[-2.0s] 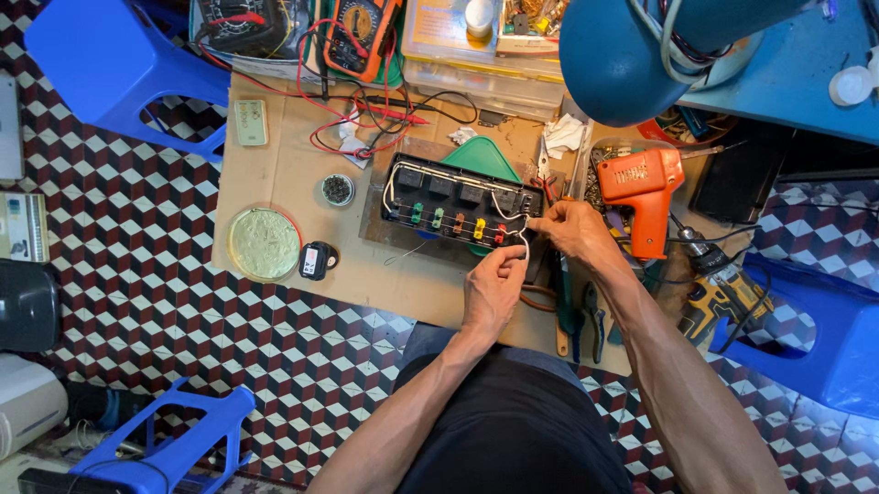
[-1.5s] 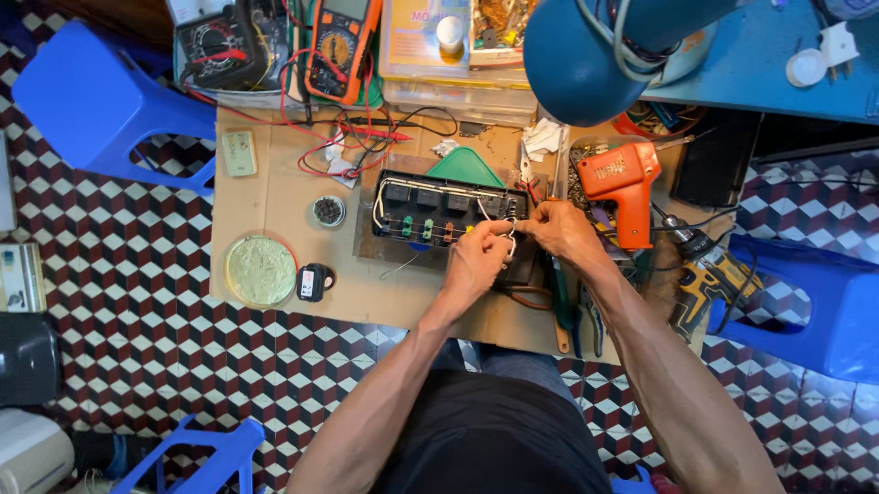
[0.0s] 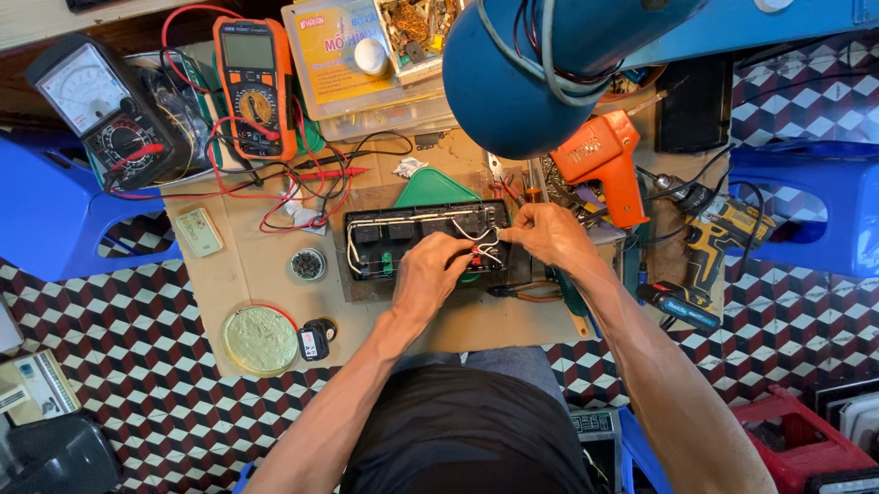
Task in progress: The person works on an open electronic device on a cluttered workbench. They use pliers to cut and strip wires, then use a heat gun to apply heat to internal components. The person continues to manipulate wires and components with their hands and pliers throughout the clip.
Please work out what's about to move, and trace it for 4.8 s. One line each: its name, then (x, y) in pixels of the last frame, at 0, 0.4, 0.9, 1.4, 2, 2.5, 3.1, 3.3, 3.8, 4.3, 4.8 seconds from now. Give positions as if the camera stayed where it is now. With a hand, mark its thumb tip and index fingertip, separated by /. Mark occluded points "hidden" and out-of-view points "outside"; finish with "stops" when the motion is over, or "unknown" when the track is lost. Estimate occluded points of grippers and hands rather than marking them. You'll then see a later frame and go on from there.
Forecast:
green-handled cutter: (570, 292) (570, 292) (570, 292) (570, 292) (570, 292) (570, 292) (570, 292) (570, 292) (570, 292) (545, 262) (548, 267)
left hand: (469, 258)/(469, 243) (477, 255)/(476, 241) (487, 262)/(485, 244) (484, 245)/(481, 240) (489, 247)/(484, 243) (487, 248)/(483, 243) (485, 248)/(482, 244) (484, 247)/(482, 244) (481, 242)/(477, 241) stops
right hand: (502, 236)/(524, 241) (501, 233)/(522, 238) (501, 235)/(522, 239) (502, 235)/(522, 240) (503, 236)/(523, 240) (501, 236)/(520, 235) (548, 325)/(552, 318) (534, 326)/(543, 309) (577, 301)/(587, 290) (537, 266)/(542, 252) (555, 271)/(559, 272)

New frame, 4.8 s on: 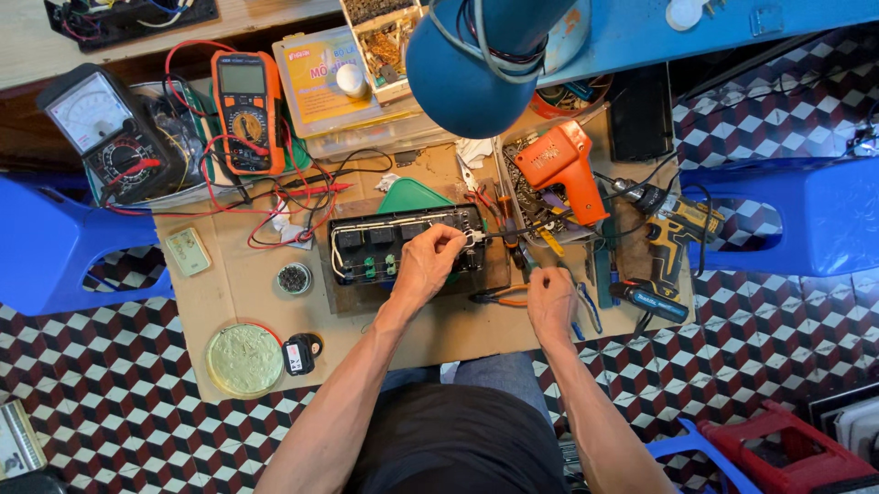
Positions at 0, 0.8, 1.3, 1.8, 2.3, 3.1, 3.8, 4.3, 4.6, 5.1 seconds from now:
yellow-handled pliers: (547, 236) (547, 236) (547, 236) (547, 236) (556, 229) (533, 266) (492, 257) (486, 245) stops
green-handled cutter: (526, 259) (543, 265) (556, 251) stops
black cable with white wire ends: (472, 239) (465, 232) (472, 230) (476, 231) (472, 229) (470, 224) (472, 218) stops
left hand: (460, 238)/(459, 241) (454, 236)/(452, 235) (461, 232)/(459, 233) (465, 235)/(462, 234) (461, 233)/(460, 235) (461, 227)/(460, 228) (462, 222)/(464, 225) (458, 220)/(462, 220) stops
right hand: (536, 270)/(540, 271) (562, 287)/(569, 278) (514, 311)/(520, 278) (549, 250)/(562, 233) (563, 252)/(564, 245) (520, 271)/(511, 264) (488, 260)/(498, 240) (484, 260)/(497, 228) stops

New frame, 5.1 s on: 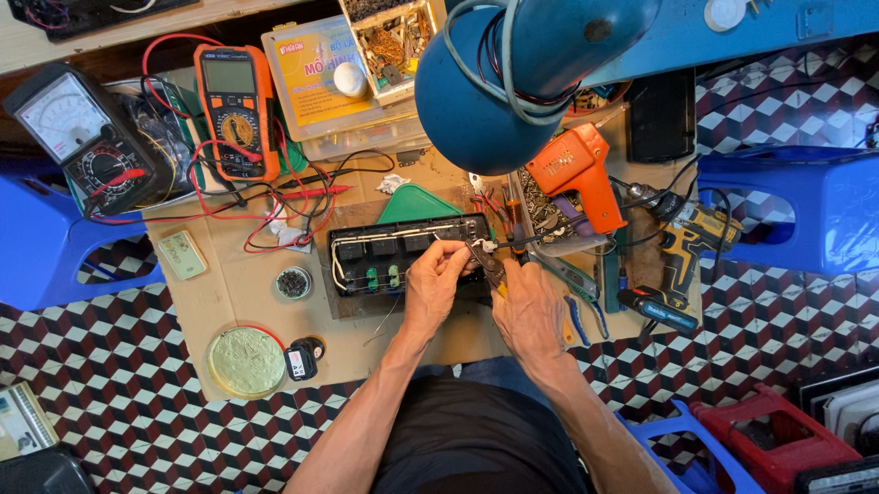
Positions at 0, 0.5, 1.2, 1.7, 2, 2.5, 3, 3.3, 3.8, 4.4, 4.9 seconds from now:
yellow-handled pliers: (493, 272) (495, 274) (500, 269) (499, 267) (502, 268) (503, 266) (505, 264) (502, 266) (501, 265) (504, 266) (554, 295)
left hand: (465, 252)/(470, 250) (467, 253)/(470, 252) (474, 251)/(473, 251) (473, 248)/(473, 249) (474, 246)/(478, 245) (477, 244)/(480, 243) (479, 240)/(480, 240) (479, 240)/(482, 238) (479, 239)/(481, 234) (479, 241)/(481, 234) (477, 256)/(473, 241)
right hand: (494, 294)/(506, 264) (496, 287)/(508, 280) (514, 285)/(516, 267) (506, 283)/(511, 270) (503, 280)/(510, 270) (494, 269)/(499, 272) (499, 265)/(504, 259) (491, 265)/(493, 268) (490, 264)/(487, 284) (498, 261)/(502, 265) (555, 302)/(551, 317)

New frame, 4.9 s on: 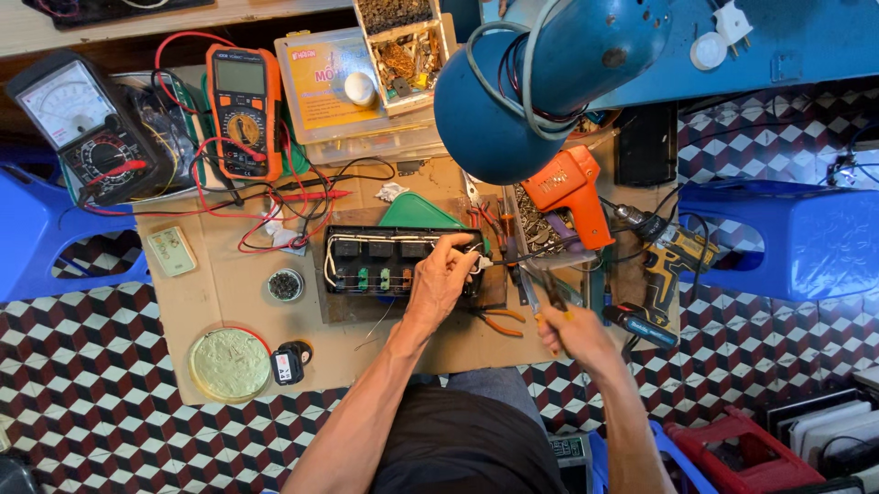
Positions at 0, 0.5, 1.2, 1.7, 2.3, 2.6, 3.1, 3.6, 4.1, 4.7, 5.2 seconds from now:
left hand: (474, 256)/(471, 242) (478, 257)/(480, 250) (476, 253)/(481, 252) (475, 261)/(478, 248) (468, 267)/(466, 256) (465, 267)/(466, 256) (465, 274)/(466, 261) (471, 279)/(475, 267) (468, 281)/(465, 274) (489, 278)/(476, 274) (470, 283)/(468, 285)
right hand: (547, 306)/(542, 321) (493, 266)/(493, 246) (513, 247)/(501, 252) (501, 251)/(504, 249) (496, 259)/(501, 261) (487, 266)/(490, 252) (481, 273)/(481, 276) (500, 259)/(498, 252) (502, 253)/(499, 252) (506, 260)/(510, 261) (507, 261)/(501, 256)

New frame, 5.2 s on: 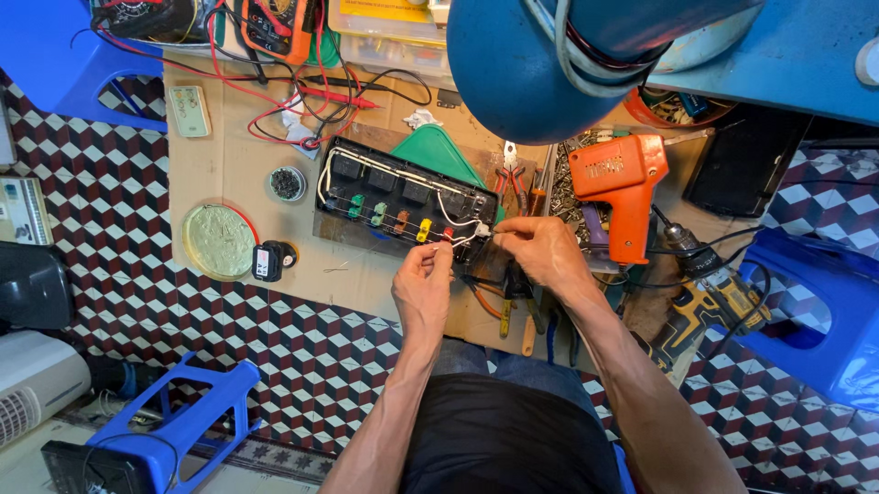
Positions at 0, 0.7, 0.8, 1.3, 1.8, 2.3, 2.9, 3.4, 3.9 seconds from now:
left hand: (446, 246)/(448, 248) (461, 256)/(464, 252) (459, 255)/(461, 250) (457, 251)/(459, 248) (457, 249)/(460, 245) (452, 243)/(453, 241) (455, 248)/(455, 241) (467, 246)/(470, 242) (486, 219)/(484, 218)
right hand: (500, 238)/(500, 230) (500, 234)/(502, 227) (499, 232)/(501, 225) (496, 233)/(502, 219) (466, 254)/(468, 241) (474, 250)/(479, 244) (474, 249)/(477, 241) (479, 247)/(480, 240) (514, 315)/(540, 297)

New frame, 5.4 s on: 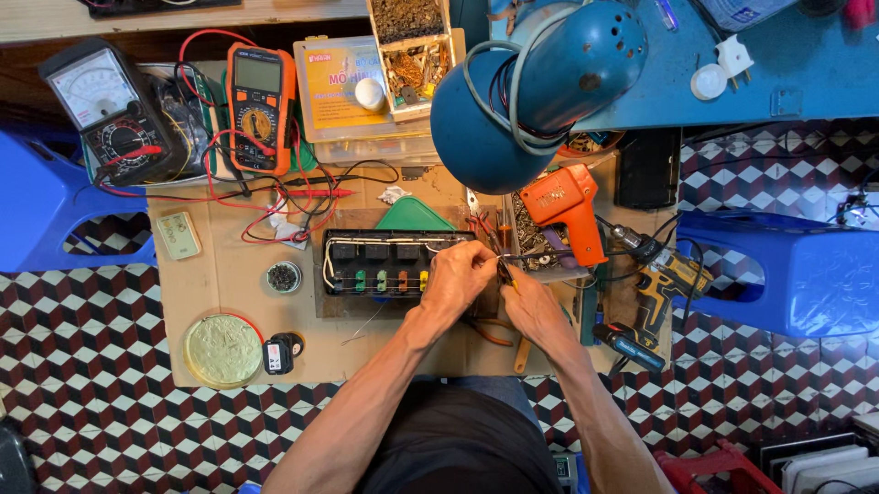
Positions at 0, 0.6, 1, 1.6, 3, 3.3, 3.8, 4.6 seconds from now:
right hand: (509, 288)/(502, 272) (508, 281)/(513, 260) (505, 277)/(509, 272) (510, 289)/(523, 261) (508, 289)/(522, 267) (505, 289)/(520, 270) stops

